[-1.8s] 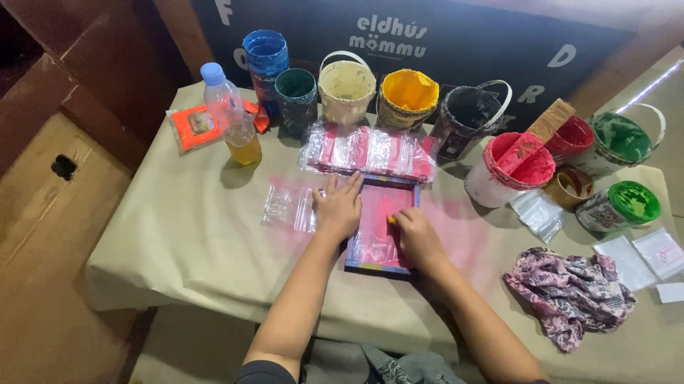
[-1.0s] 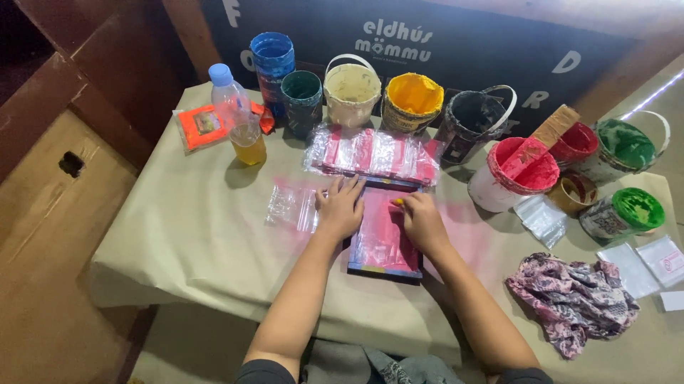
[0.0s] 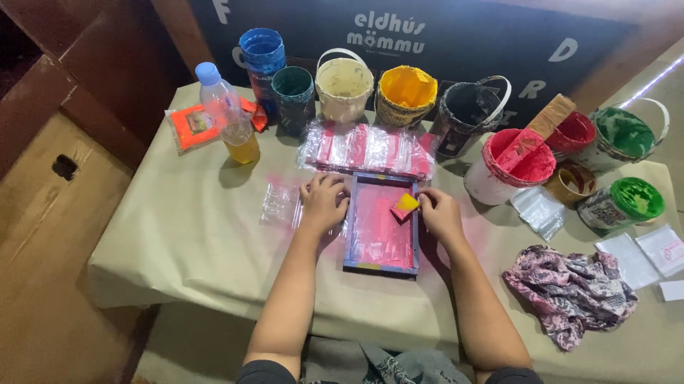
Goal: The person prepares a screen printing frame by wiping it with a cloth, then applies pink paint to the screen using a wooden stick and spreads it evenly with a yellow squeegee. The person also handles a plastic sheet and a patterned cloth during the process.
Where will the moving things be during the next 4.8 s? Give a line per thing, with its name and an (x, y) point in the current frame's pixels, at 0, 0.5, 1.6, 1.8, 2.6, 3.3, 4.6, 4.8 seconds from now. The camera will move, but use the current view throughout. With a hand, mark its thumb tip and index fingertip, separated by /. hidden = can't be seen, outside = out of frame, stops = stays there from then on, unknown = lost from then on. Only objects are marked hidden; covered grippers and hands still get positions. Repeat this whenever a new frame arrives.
yellow squeegee: (405, 207) (403, 208) (397, 215) (398, 217) (396, 219) (397, 222) (381, 233) (384, 233)
left hand: (347, 202)/(346, 194) (352, 192)/(351, 180) (369, 206)/(372, 204) (375, 215)/(381, 209) (382, 218)/(391, 213) (381, 218)/(393, 215) (344, 193)/(352, 185) (332, 194)/(335, 193)
right hand: (423, 195)/(418, 192) (413, 199)/(413, 194) (410, 208)/(408, 207) (411, 208)/(409, 209) (408, 213)/(406, 212) (404, 214)/(405, 212) (378, 239)/(389, 226) (377, 237)/(387, 227)

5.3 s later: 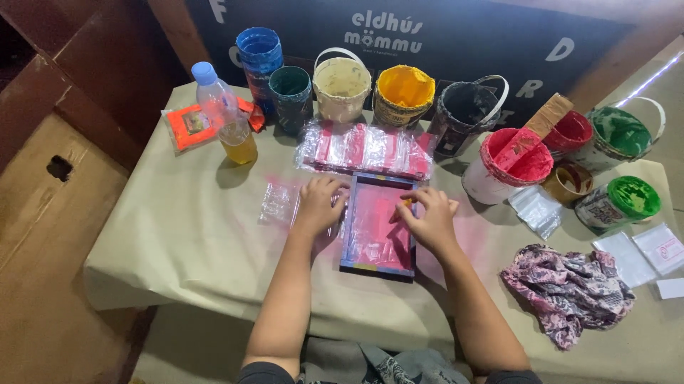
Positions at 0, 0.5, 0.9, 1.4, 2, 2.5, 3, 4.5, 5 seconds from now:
yellow squeegee: (403, 208) (385, 220) (388, 219) (387, 215) (392, 215) (394, 207) (393, 195) stops
patterned cloth: (568, 290) (568, 290) (568, 290) (568, 290) (570, 290) (502, 264) (482, 251) (487, 252) (489, 252)
left hand: (348, 197)/(347, 188) (354, 199)/(357, 180) (369, 215)/(370, 203) (377, 221)/(376, 213) (382, 212)/(386, 208) (381, 211)/(387, 212) (386, 205)/(390, 205) (389, 203)/(386, 196) (389, 201)/(384, 196)
right hand: (397, 208)/(402, 201) (391, 225)/(391, 212) (397, 226)/(395, 209) (402, 219)/(398, 208) (506, 283)/(507, 279) (422, 205)/(421, 200) (404, 205)/(408, 199) (398, 210)/(396, 202) (409, 207)/(407, 197)

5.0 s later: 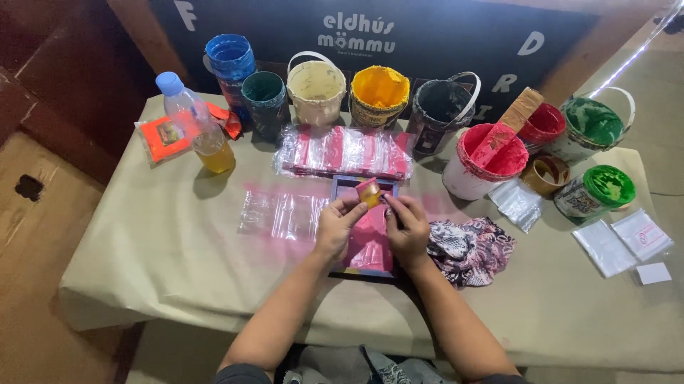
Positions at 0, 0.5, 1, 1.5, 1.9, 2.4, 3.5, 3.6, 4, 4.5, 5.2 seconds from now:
yellow squeegee: (369, 193) (368, 193) (368, 192) (367, 193) (371, 195) (374, 196) (372, 195) (371, 195) (372, 197) (393, 195) (386, 198)
left hand: (369, 202)/(364, 198) (370, 203)/(365, 198) (371, 202)/(366, 199) (369, 203)/(363, 201) (376, 206)/(368, 203) (378, 209)/(370, 205) (373, 208)/(366, 205) (375, 205)/(368, 204) (373, 206)/(367, 202) (378, 214)/(370, 192) (386, 222)/(383, 211)
right hand: (388, 208)/(385, 197) (383, 207)/(380, 198) (381, 212)/(377, 203) (381, 209)/(380, 199) (382, 209)/(380, 199) (376, 213)/(371, 202) (376, 214)/(370, 205) (385, 210)/(380, 199) (382, 205)/(382, 204) (390, 207)/(390, 203) (384, 206)/(387, 201)

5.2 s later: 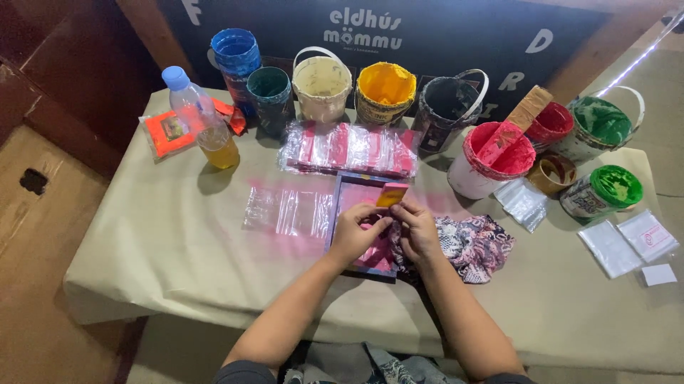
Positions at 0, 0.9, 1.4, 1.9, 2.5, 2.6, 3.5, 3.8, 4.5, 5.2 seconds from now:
yellow squeegee: (391, 195) (397, 194) (382, 203) (381, 200) (378, 199) (377, 197) (368, 193) (376, 197) (381, 201) (384, 202)
left hand: (391, 219)/(389, 209) (393, 223)/(382, 201) (394, 223)/(387, 196) (388, 218)/(383, 193) (382, 208)/(380, 200) (382, 207)/(380, 198) (372, 205)/(373, 187) (384, 212)/(383, 193) (388, 214)/(386, 196) (392, 220)/(386, 204)
right hand: (389, 203)/(392, 198) (410, 203)/(407, 203) (388, 223)/(390, 219) (385, 221)/(386, 221) (378, 222)/(380, 218) (380, 223)/(379, 217) (411, 202)/(412, 195) (395, 211)/(386, 206) (395, 214)/(394, 210) (391, 208)/(393, 203)

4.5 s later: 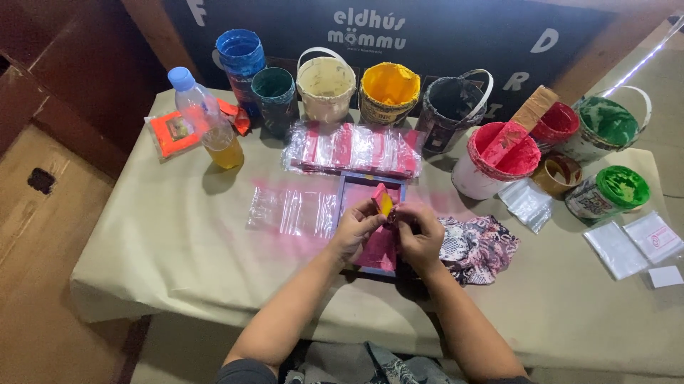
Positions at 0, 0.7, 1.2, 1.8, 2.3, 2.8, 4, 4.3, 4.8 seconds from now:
left hand: (390, 214)/(388, 197) (394, 220)/(388, 205) (395, 223)/(389, 209) (393, 223)/(390, 208) (395, 228)/(393, 210) (394, 226)/(392, 209) (396, 223)/(390, 215) (390, 228)/(387, 210) (397, 222)/(390, 214)
right hand: (397, 214)/(396, 211) (393, 209)/(395, 204) (391, 213)/(390, 209) (393, 211)/(408, 204) (395, 209)/(413, 205) (390, 216)/(408, 214) (384, 219)/(402, 219) (396, 211)/(410, 213) (387, 219)/(402, 220)

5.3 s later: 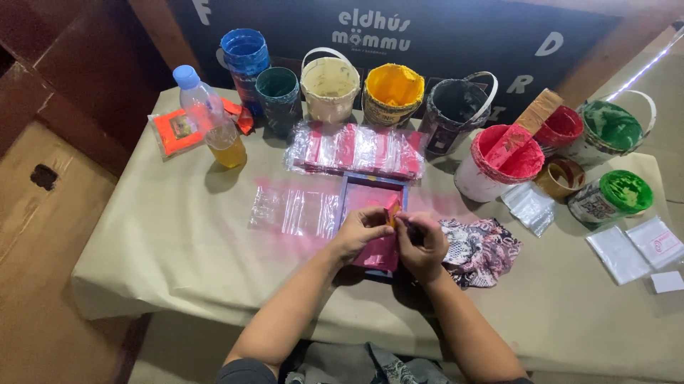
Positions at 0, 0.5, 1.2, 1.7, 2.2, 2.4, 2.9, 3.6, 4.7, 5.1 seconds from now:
yellow squeegee: (393, 209) (393, 211) (392, 208) (381, 202) (360, 187) (365, 191) (367, 196) (401, 187) (373, 217) (371, 251)
patterned cloth: (473, 252) (474, 251) (474, 252) (471, 250) (491, 258) (505, 257) stops
left hand: (398, 232)/(397, 213) (398, 233)/(397, 214) (395, 229)/(396, 212) (386, 219)/(387, 200) (366, 203)/(367, 186) (370, 202)/(371, 187) (379, 215)/(372, 186) (316, 194)/(322, 190) (347, 200)/(351, 188) (346, 199)/(348, 184)
right hand: (393, 217)/(408, 221) (396, 214)/(410, 218) (392, 219)/(403, 225) (426, 207)/(425, 213) (548, 208)/(544, 201) (448, 214)/(441, 209) (380, 191)/(371, 197) (404, 184)/(402, 183) (379, 215)/(375, 216) (381, 253)/(373, 247)

